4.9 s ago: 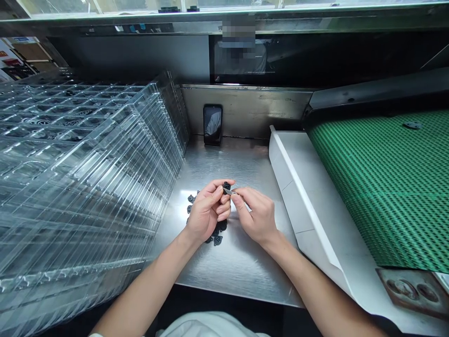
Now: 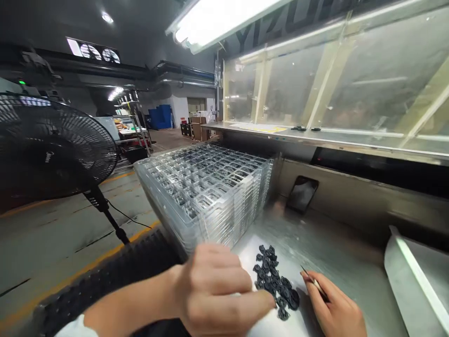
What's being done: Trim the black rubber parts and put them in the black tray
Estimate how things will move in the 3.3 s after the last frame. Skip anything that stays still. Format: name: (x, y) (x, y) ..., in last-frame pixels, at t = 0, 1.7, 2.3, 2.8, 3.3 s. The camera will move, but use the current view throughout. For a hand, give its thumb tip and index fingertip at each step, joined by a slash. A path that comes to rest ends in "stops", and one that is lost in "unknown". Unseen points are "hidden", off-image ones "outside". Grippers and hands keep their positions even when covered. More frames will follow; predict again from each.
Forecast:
slim metal trimming knife: (316, 285) outside (355, 331) stops
left hand: (256, 306)/(272, 295) outside outside outside outside
right hand: (309, 279)/(303, 275) (303, 288)/(306, 291) (302, 285)/(305, 286) (301, 287)/(302, 287) (301, 289)/(302, 289)

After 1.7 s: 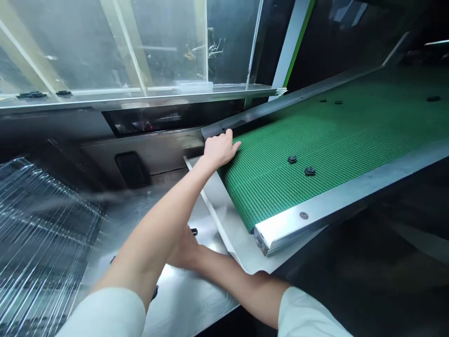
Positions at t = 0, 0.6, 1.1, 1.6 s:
left hand: (240, 144)/(229, 138) (227, 140)/(221, 139) (224, 140)/(218, 140) (217, 132)/(219, 133)

